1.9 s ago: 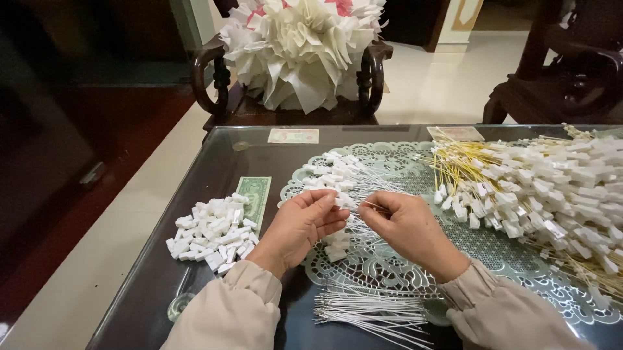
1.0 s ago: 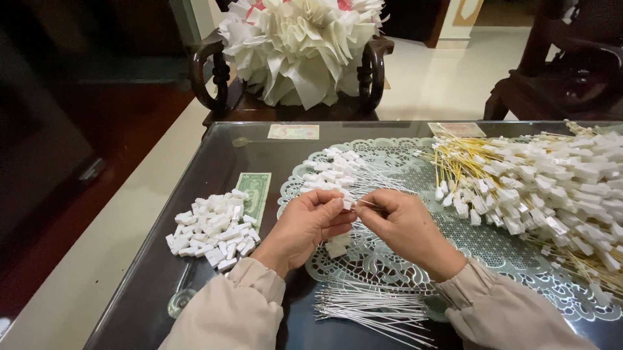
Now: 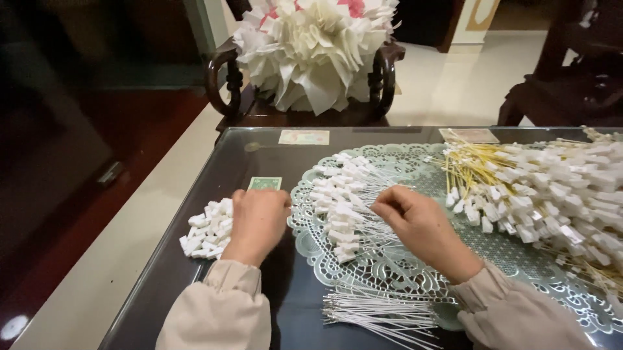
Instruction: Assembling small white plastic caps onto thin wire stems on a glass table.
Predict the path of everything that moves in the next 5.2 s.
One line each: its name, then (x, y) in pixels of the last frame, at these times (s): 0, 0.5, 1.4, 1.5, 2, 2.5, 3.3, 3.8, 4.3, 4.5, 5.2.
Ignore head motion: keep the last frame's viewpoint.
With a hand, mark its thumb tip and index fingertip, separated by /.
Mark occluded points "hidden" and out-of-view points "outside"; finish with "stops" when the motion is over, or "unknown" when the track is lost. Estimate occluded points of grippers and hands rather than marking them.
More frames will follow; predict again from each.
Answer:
bundle of thin white wires: (377, 313) (377, 313) (377, 313) (377, 313) (377, 313) (377, 313) (377, 313) (364, 313) (359, 314) (358, 319) (398, 237)
small white plastic cap: hidden (319, 204) (345, 207) (346, 207) (349, 212) (356, 217) (329, 211) hidden hidden hidden hidden
thin white wire stem: (376, 204) (369, 209) (362, 210) (363, 210) (362, 213) (362, 217) hidden hidden hidden hidden hidden
left hand: (282, 210)/(285, 212) (316, 196)/(318, 191) (339, 209)/(347, 201) (339, 208)/(345, 203) (343, 210)/(349, 207) (354, 213)/(354, 212) (349, 213)/(349, 199) (353, 235)/(347, 224) (349, 225)/(345, 220) (349, 225)/(345, 220) (366, 262)/(363, 238)
right hand: (375, 211)/(374, 210) (371, 216)/(364, 214) (372, 212)/(363, 211) (371, 212)/(363, 212) (370, 215)/(364, 217) (367, 218)/(361, 222) (370, 305)/(369, 271) (364, 327)/(378, 312) (357, 326)/(372, 310) (365, 328)/(374, 321) (394, 250)/(414, 266)

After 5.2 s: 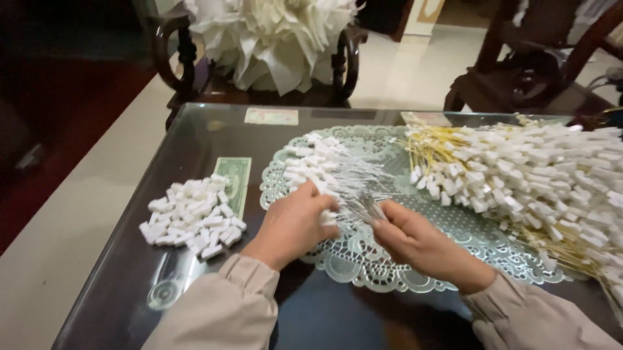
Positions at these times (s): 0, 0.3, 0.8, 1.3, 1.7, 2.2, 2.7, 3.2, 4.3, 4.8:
bundle of thin white wires: (373, 211) (365, 170) (346, 176) (350, 175) (352, 171) (357, 171) (363, 173) (359, 178) (381, 152) (362, 165)
small white plastic cap: hidden hidden hidden hidden (307, 182) (314, 179) (322, 185) (325, 189) hidden hidden
left hand: (342, 237)/(337, 214) (325, 219)/(321, 204) (325, 182)/(324, 184) (321, 184)/(323, 181) (316, 191)/(308, 170) (314, 181)/(320, 166) (312, 178)/(324, 178) (320, 181)/(329, 184) (211, 182)/(217, 178) (219, 181)/(220, 175)
right hand: (370, 223)/(388, 236) (349, 183)/(364, 196) (334, 184)/(346, 201) (336, 191)/(344, 198) (340, 181)/(345, 193) (344, 184)/(348, 194) (351, 188)/(356, 200) (350, 192)/(354, 200) (367, 160)/(359, 173) (356, 174)/(361, 196)

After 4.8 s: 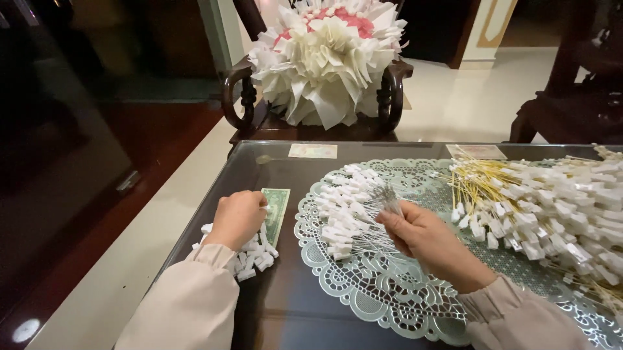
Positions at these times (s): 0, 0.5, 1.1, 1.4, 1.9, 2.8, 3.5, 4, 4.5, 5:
bundle of thin white wires: (391, 203) (381, 218) (391, 211) (390, 211) (386, 218) (384, 220) (377, 215) (419, 186) (391, 214) (385, 218)
left hand: (261, 211)/(262, 206) (358, 216)/(362, 212) (346, 224)/(360, 213) (347, 226)/(356, 217) (351, 226)/(360, 220) (351, 224)/(359, 219) (349, 222)/(355, 216) (268, 214)/(266, 209) (359, 217)/(358, 211) (363, 222)/(366, 221)
right hand: (383, 212)/(389, 234) (369, 224)/(379, 241) (382, 222)/(382, 232) (386, 226)/(383, 236) (382, 233)/(380, 240) (385, 232)/(377, 231) (383, 230)/(372, 234) (411, 189)/(401, 210) (378, 220)/(385, 240) (372, 226)/(379, 244)

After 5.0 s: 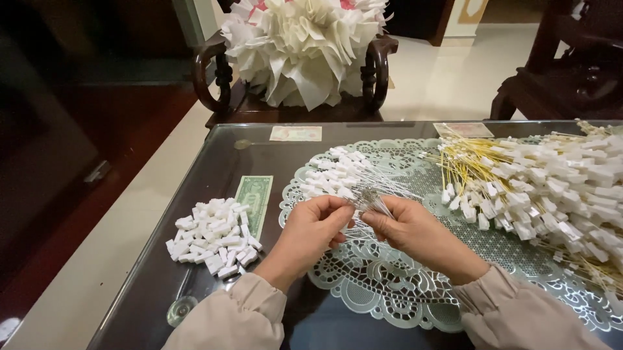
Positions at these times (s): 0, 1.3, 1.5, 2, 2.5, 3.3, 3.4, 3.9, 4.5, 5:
bundle of thin white wires: (376, 203) (377, 199) (375, 201) (376, 202) (383, 199) (384, 200) (384, 199) (387, 197) (384, 201) (381, 200)
small white plastic cap: hidden hidden hidden hidden (348, 212) (343, 202) (343, 204) (336, 206) (338, 208) (340, 209)
left hand: (353, 209)/(355, 208) (355, 208)/(353, 210) (353, 209)/(354, 210) (353, 207)/(356, 209) (346, 210)/(352, 201) (337, 202)/(336, 199) (338, 201)/(336, 203) (332, 197)/(337, 204) stops
right hand: (362, 213)/(370, 231) (364, 209)/(364, 223) (361, 211)/(362, 222) (362, 209)/(361, 224) (366, 214)/(367, 222) (367, 213)/(369, 224) (368, 214)/(370, 222) (372, 211)/(373, 218) (369, 216)/(374, 225) (369, 216)/(371, 223)

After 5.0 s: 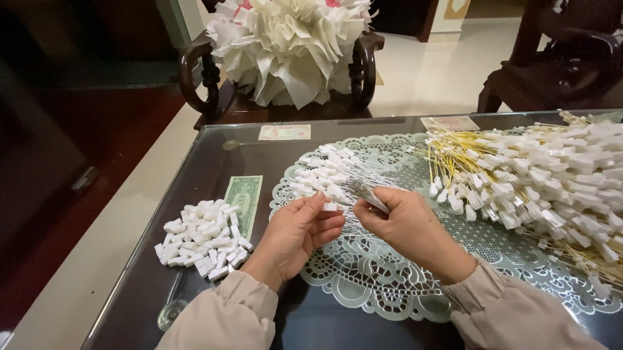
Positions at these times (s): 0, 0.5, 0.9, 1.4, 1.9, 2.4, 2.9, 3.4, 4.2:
bundle of thin white wires: (370, 196) (362, 201) (367, 188) (407, 161) (378, 185) (365, 198) (371, 197) (371, 193) (376, 193)
left hand: (322, 192)/(330, 203) (326, 195)/(331, 208) (328, 194)/(325, 202) (236, 207)/(231, 206) (299, 196)/(302, 185) (334, 208)/(340, 205) (335, 211)/(343, 207) (333, 209)/(342, 207) (322, 208)/(333, 205)
right hand: (359, 213)/(361, 219) (354, 220)/(351, 219) (356, 200)/(352, 217) (395, 167)/(394, 188) (362, 194)/(375, 219) (349, 201)/(362, 229) (352, 211)/(355, 221) (353, 204)/(357, 214) (358, 212)/(356, 213)

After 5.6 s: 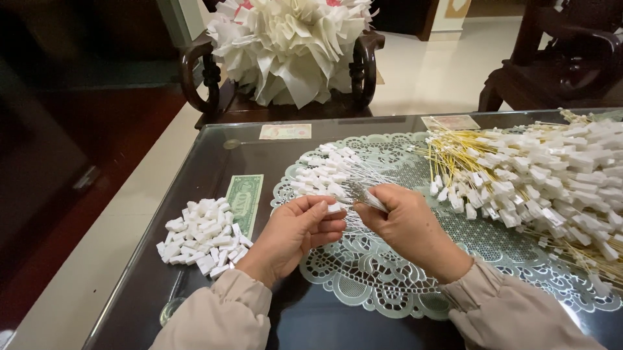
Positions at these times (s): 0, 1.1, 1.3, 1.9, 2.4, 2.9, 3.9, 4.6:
bundle of thin white wires: (370, 198) (426, 148) (414, 157) (386, 203) (356, 171) (346, 199) (356, 194) (367, 191)
left hand: (324, 204)/(335, 204) (254, 224)/(263, 210) (250, 247)/(257, 233) (291, 196)/(296, 192) (315, 209)/(322, 192) (329, 203)/(330, 196) (331, 208)/(335, 205) (318, 211)/(328, 198)
right hand: (362, 210)/(366, 215) (416, 154)/(406, 169) (404, 164)/(396, 181) (369, 231)/(384, 229) (346, 190)/(352, 192) (335, 211)/(340, 224) (338, 208)/(340, 211) (350, 211)/(349, 216)

